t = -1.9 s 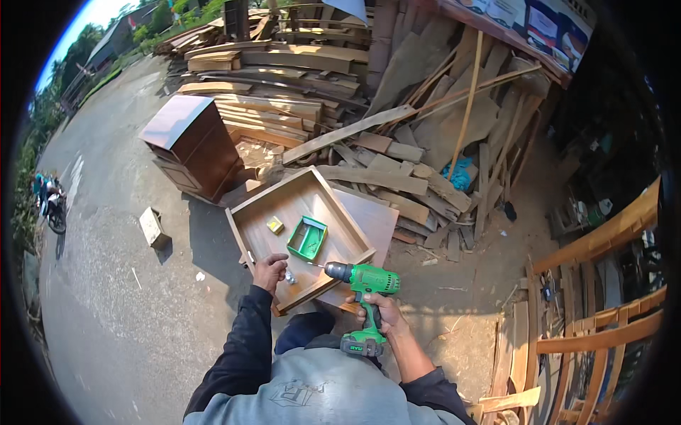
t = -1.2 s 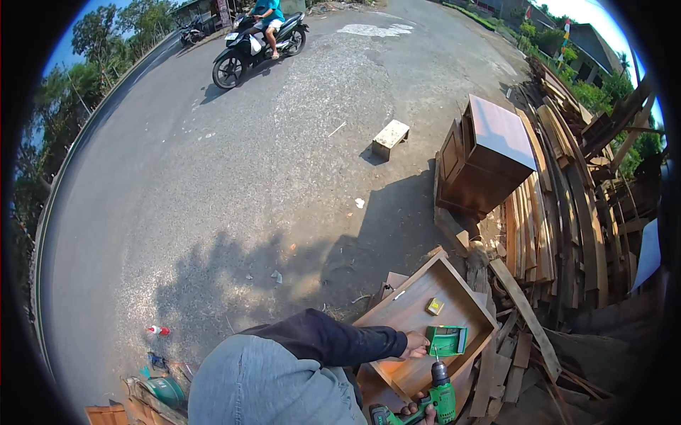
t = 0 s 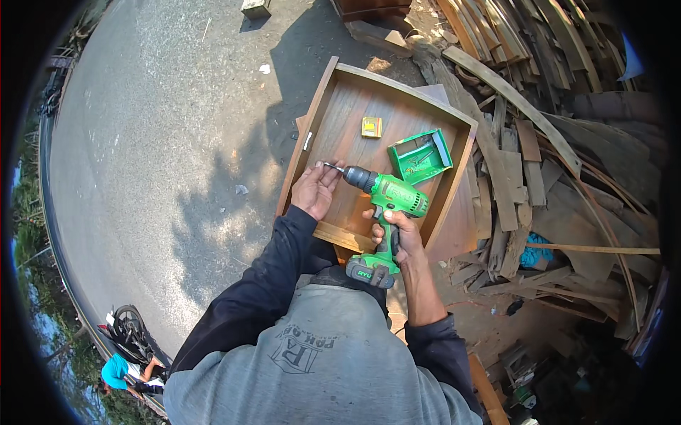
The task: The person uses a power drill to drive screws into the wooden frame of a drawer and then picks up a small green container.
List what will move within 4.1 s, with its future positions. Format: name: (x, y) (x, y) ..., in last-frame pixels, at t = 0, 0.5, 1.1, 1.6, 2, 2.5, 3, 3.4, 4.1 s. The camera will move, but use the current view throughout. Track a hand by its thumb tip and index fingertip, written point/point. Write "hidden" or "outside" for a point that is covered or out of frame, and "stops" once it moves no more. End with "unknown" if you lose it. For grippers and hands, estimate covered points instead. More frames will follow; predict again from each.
green cordless drill: (394, 200) (388, 194) (381, 188) (378, 185) stops
small screw: (326, 164) (321, 161) (313, 155) (310, 153) (310, 150) hidden hidden hidden hidden
left hand: (319, 164)/(325, 162) (315, 160)/(321, 157) (307, 156)/(313, 150) (305, 156)/(312, 147) (293, 166)/(286, 151) (303, 161)/(310, 147) stops
right hand: (388, 214)/(375, 202) (383, 207)/(370, 201) (375, 199)/(363, 194) (370, 198)/(360, 189) stops

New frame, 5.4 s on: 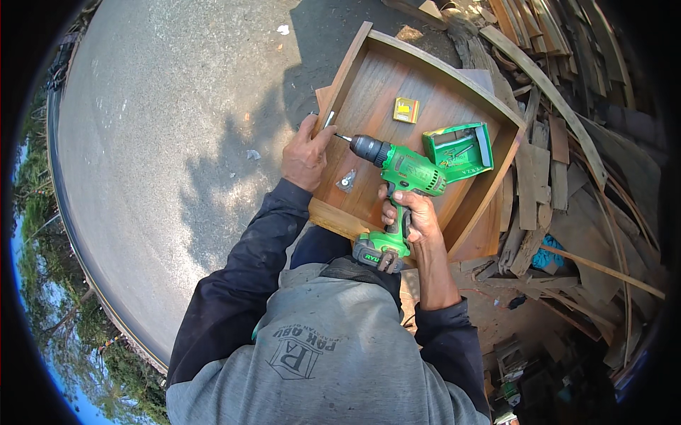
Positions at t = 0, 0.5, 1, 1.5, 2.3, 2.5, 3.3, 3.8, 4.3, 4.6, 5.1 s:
green cordless drill: (410, 176) (407, 178) (407, 185) (423, 199) (425, 199) (421, 194) (420, 199) (424, 228) (427, 283) (427, 297) (424, 290)
left hand: (320, 145)/(333, 128) (321, 136)/(314, 122) (323, 135)/(315, 125) (298, 98)/(300, 91) (318, 126)/(319, 117) (321, 124)/(320, 118) (321, 124)/(320, 120) (327, 106)/(324, 115) (325, 115)/(322, 94) (329, 110)/(341, 86) (332, 105)/(337, 91)
right hand: (397, 195)/(389, 180) (396, 195)/(386, 181) (392, 203)/(384, 184) (411, 215)/(402, 194) (410, 213)/(405, 195) (405, 210)/(401, 190) (403, 214)/(400, 194) (409, 241)/(403, 219) (412, 292)/(414, 266) (412, 305)/(415, 280) (408, 298)/(411, 275)

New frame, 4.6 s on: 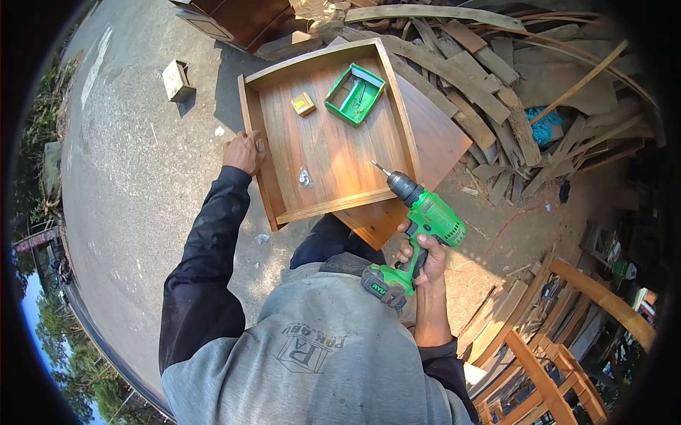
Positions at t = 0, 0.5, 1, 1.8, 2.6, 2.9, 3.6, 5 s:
green cordless drill: (432, 221) (426, 218) (429, 219) (341, 150) (331, 141) stops
left hand: (261, 151)/(257, 130) (264, 148)/(260, 136) (265, 142)/(263, 134) (264, 163)/(260, 148) (265, 168)/(262, 151) (264, 167)/(263, 154) (264, 168)/(260, 145) (261, 171)/(259, 146)
right hand: (421, 237)/(412, 217) (415, 234)/(407, 216) (417, 234)/(409, 215) (340, 167)/(328, 164) (330, 160)/(322, 161) (330, 159)/(322, 159) (328, 164)/(320, 157) (324, 168)/(318, 162)

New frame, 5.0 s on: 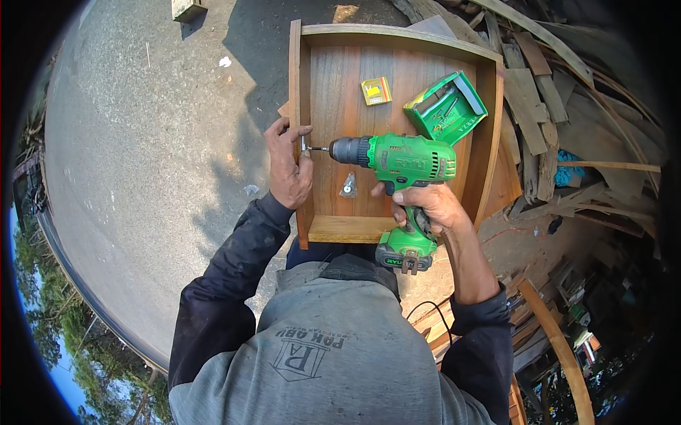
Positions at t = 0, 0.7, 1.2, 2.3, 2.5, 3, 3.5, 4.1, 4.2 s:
green cordless drill: (411, 164) (450, 237) (457, 308) (411, 327) (407, 335) (399, 334) (399, 340) (372, 340) (355, 341)
left hand: (299, 157)/(307, 126) (268, 104)/(278, 100) (281, 92)/(282, 89) (303, 77)/(312, 77) (303, 63)/(312, 65) (304, 64)/(307, 62) (307, 91)/(305, 90) (353, 186)/(359, 183) (353, 188)/(359, 185)
right hand: (398, 199)/(386, 179) (426, 258)/(416, 242) (434, 322)/(430, 306) (383, 330)/(388, 313) (384, 338)/(391, 322) (382, 335)/(387, 322) (385, 342)/(393, 324) (361, 341)/(371, 325) (345, 341)/(357, 323)

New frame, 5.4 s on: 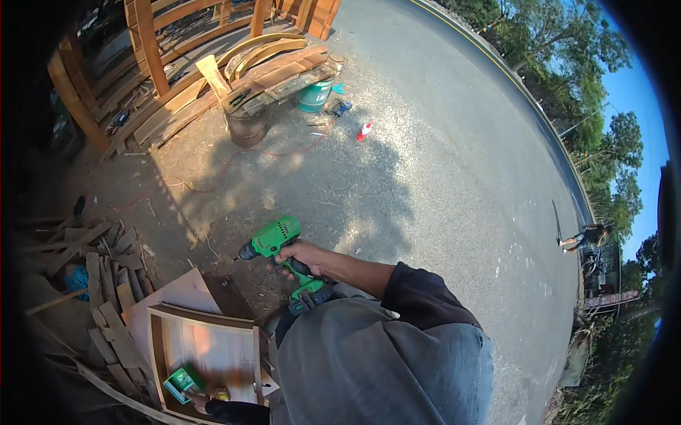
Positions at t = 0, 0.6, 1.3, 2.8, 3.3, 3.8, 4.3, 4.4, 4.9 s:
green cordless drill: (278, 239) (330, 244) (390, 282) (375, 307) (369, 347) (376, 385) (387, 396) (395, 401) (400, 415)
small green container: (184, 384) (184, 384) (185, 381) outside outside outside outside outside outside
left hand: (183, 390)/(201, 400) (194, 381)/(203, 384) (184, 361)/(193, 364) (392, 419)/(397, 417) outside outside outside outside outside
right hand: (276, 259)/(268, 257) (328, 259)/(320, 257) (381, 291)/(375, 287) (385, 311)/(379, 309) (380, 349)/(376, 346) (386, 385)/(383, 383) (395, 400)/(390, 393) (403, 405)/(397, 399) (406, 417)/(398, 409)

